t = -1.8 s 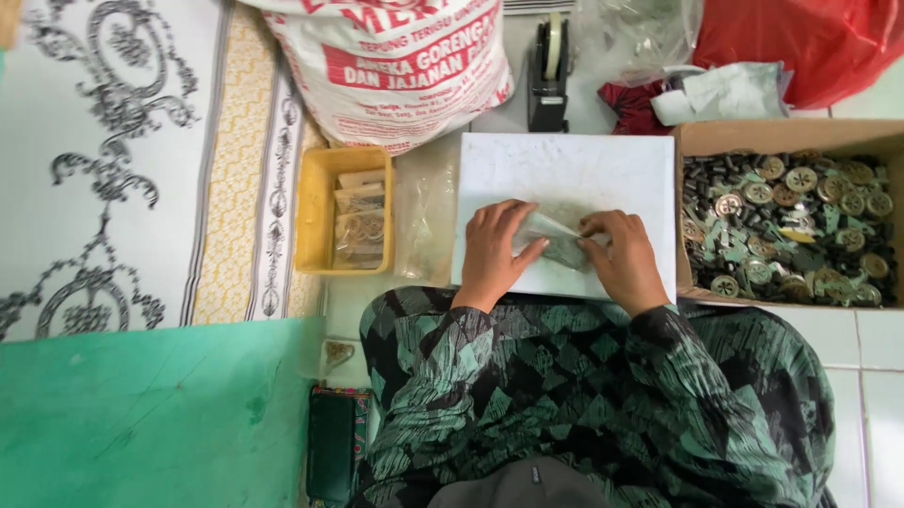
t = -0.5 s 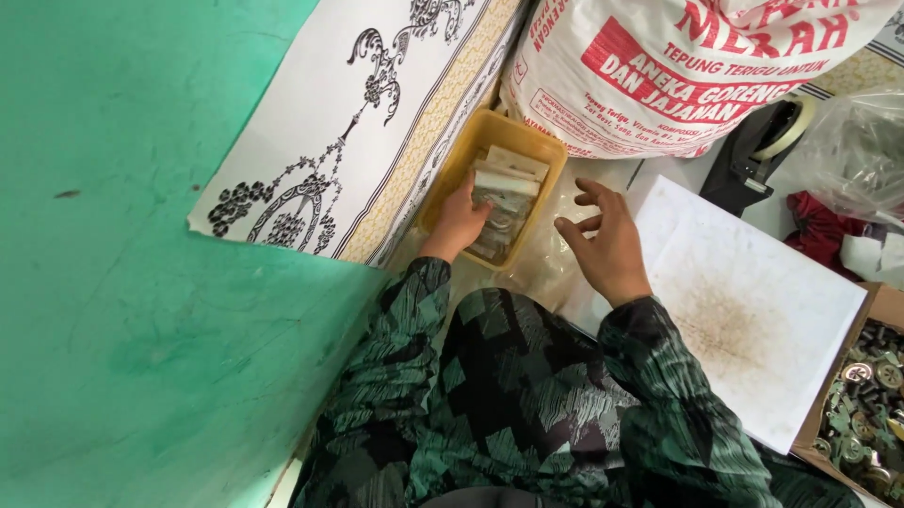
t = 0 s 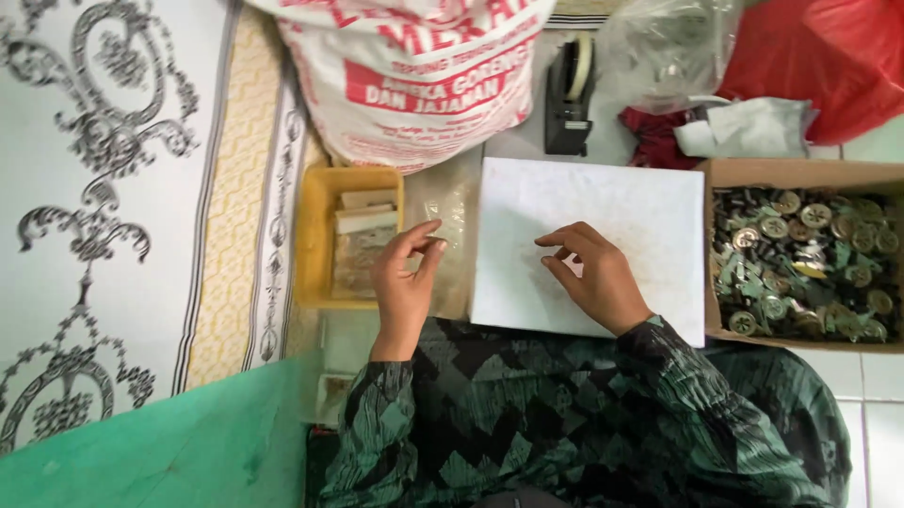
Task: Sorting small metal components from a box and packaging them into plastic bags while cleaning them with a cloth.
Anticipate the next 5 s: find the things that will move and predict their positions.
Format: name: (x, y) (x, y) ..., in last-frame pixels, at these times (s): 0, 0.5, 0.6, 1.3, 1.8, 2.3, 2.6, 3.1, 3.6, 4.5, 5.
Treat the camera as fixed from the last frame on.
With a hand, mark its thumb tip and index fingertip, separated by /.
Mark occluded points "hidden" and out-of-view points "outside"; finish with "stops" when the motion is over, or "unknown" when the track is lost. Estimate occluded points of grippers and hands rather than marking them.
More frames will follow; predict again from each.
purple and white patterned cloth: (757, 127) (757, 127) (757, 127) (867, 103) (750, 356) (614, 480) outside outside outside (754, 477) outside
left hand: (443, 243)/(439, 224) (722, 186)/(707, 146) (750, 172)/(734, 138) (794, 178)/(763, 149) (750, 360)/(734, 304) outside/(680, 463) outside/(620, 463) (570, 479)/(639, 446) (580, 490)/(565, 406) outside/(744, 503) outside
right hand: (547, 261)/(541, 243) (783, 150)/(808, 130) (788, 147)/(817, 133) outside (777, 500)/(758, 400) outside outside outside outside outside/(736, 478) outside

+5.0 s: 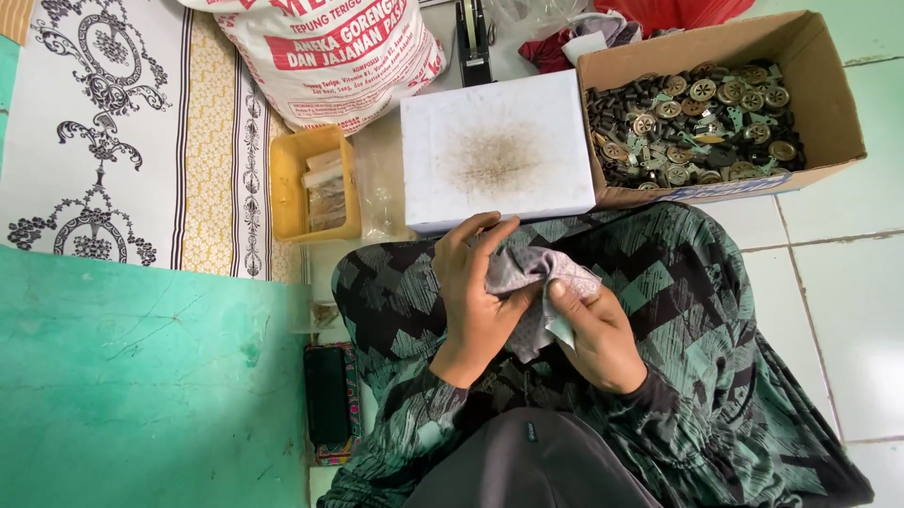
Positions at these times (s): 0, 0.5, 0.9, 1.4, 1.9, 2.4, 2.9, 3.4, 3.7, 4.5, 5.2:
purple and white patterned cloth: (537, 292) (555, 292) (594, 259) (579, 274) (589, 276) (516, 289) (514, 254) (481, 292) (449, 277) (480, 286) (543, 261)
left hand: (549, 269)/(513, 218) (569, 284)/(552, 246) (492, 312)/(495, 235) (470, 299)/(559, 269) (524, 300)/(544, 260) (517, 281)/(532, 292) (483, 271)/(464, 236) (440, 260)/(474, 283) (427, 256)/(467, 247) (465, 264)/(498, 285) (497, 290)/(558, 275)
right hand: (559, 291)/(548, 311) (557, 283)/(551, 297) (637, 236)/(603, 231) (609, 278)/(590, 312) (631, 257)/(602, 258) (548, 293)/(544, 336) (541, 295)/(545, 263) (472, 373)/(466, 296) (552, 318)/(495, 261) (520, 365)/(476, 293) (513, 305)/(503, 256)

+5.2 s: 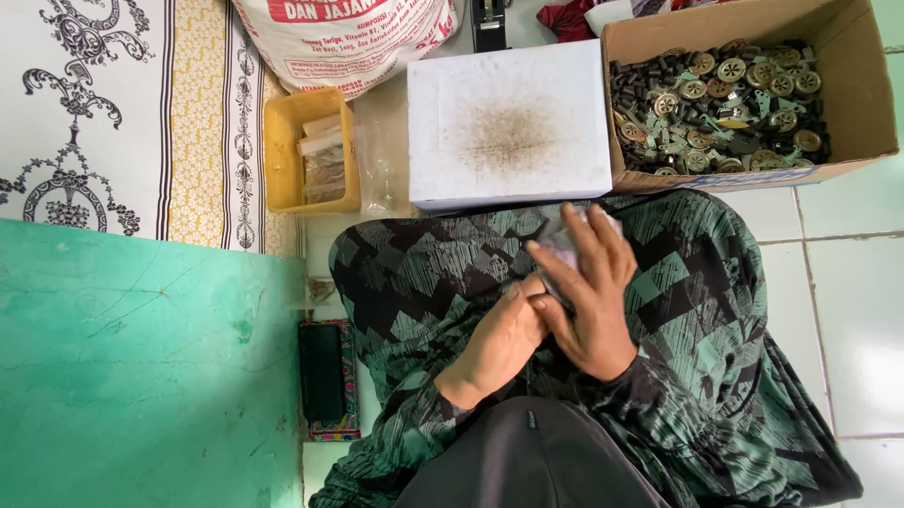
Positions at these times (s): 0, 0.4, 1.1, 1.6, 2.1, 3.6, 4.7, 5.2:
purple and white patterned cloth: (568, 251) (624, 252) (574, 276) (545, 296) (562, 299) (575, 268) (548, 277) (542, 281)
left hand: (515, 280)/(580, 266) (464, 281)/(580, 258) (500, 297)/(587, 276) (565, 297)/(515, 234) (574, 303)/(535, 236) (556, 295)/(528, 233) (479, 252)/(478, 233) (538, 288)/(513, 236)
right hand: (534, 298)/(525, 244) (655, 229)/(624, 219) (574, 281)/(569, 276) (554, 294)/(535, 304) (561, 298)/(560, 304) (626, 246)/(595, 238) (605, 252)/(619, 246) (596, 254)/(610, 214)

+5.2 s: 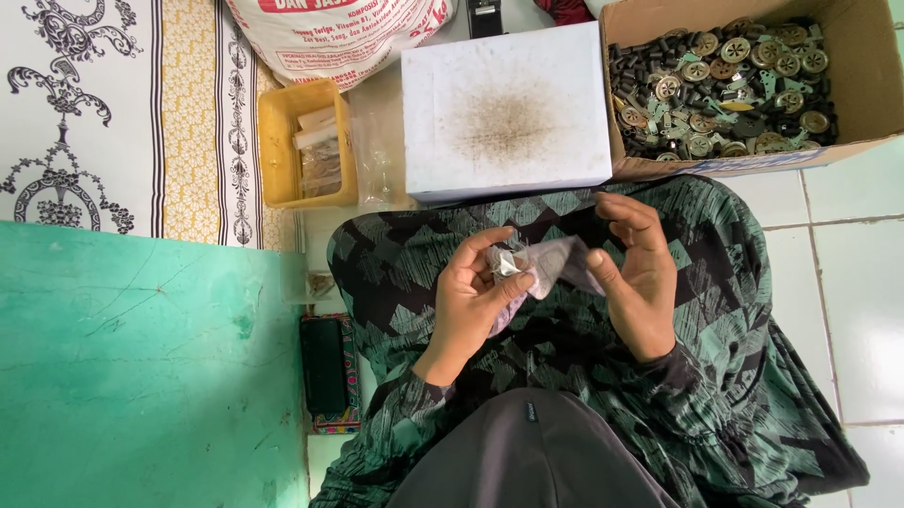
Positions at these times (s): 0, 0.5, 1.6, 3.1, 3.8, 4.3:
purple and white patterned cloth: (537, 274) (541, 294) (477, 253) (606, 175) (407, 157) (564, 185)
left hand: (533, 281)/(507, 228) (534, 286)/(511, 236) (358, 213)/(350, 205) (624, 257)/(646, 189) (404, 137)/(421, 138) (540, 255)/(568, 163)
right hand: (591, 246)/(605, 204) (550, 278)/(551, 275) (586, 265)/(588, 274) (661, 172)/(626, 154) (502, 251)/(489, 226) (575, 239)/(566, 138)

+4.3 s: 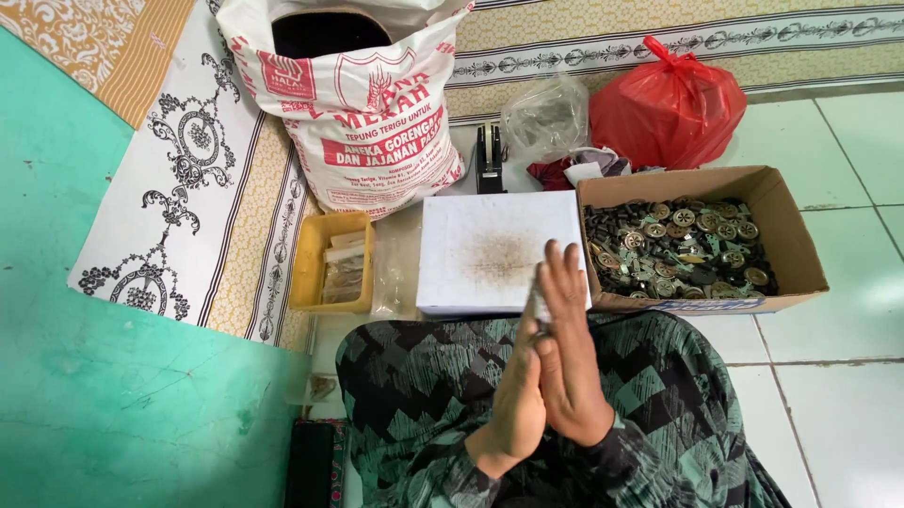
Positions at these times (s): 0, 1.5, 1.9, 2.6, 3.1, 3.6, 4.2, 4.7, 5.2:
purple and white patterned cloth: (541, 299) (610, 336) (553, 335) (567, 325) (553, 326) (570, 307) (587, 296) (518, 319) (496, 321)
left hand: (524, 347)/(545, 286) (610, 438)/(591, 321) (564, 374)/(573, 335) (565, 375)/(580, 325) (568, 378)/(572, 336) (548, 367)/(579, 320) (586, 375)/(535, 282) (477, 309)/(484, 329) (455, 306)/(481, 295)
right hand: (548, 336)/(541, 269) (603, 306)/(599, 297) (568, 302)/(549, 284) (573, 298)/(552, 305) (549, 297)/(536, 307) (581, 296)/(557, 282) (570, 298)/(562, 269) (545, 321)/(556, 320) (539, 311)/(574, 261)

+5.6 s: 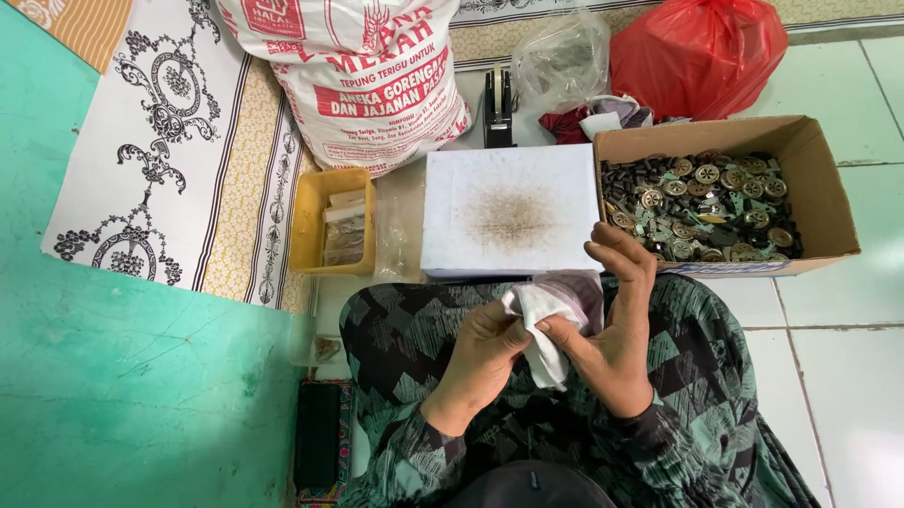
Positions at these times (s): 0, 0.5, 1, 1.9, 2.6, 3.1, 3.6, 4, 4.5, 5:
purple and white patterned cloth: (551, 317) (533, 323) (506, 296) (485, 302) (479, 309) (471, 321) (477, 315) (462, 301) (490, 307) (496, 300)
left hand: (530, 325)/(542, 317) (541, 336)/(528, 336) (495, 308)/(500, 288) (455, 292)/(474, 277) (478, 312)/(479, 303) (466, 323)/(473, 304) (463, 313)/(470, 297) (440, 305)/(440, 296) (412, 321)/(475, 284) (490, 310)/(492, 307)
right hand: (535, 318)/(593, 246) (539, 326)/(565, 254) (494, 368)/(495, 299) (488, 408)/(499, 318) (494, 407)/(499, 336) (656, 357)/(547, 273) (678, 317)/(564, 256) (705, 320)/(602, 246) (675, 339)/(574, 267) (640, 371)/(553, 288)

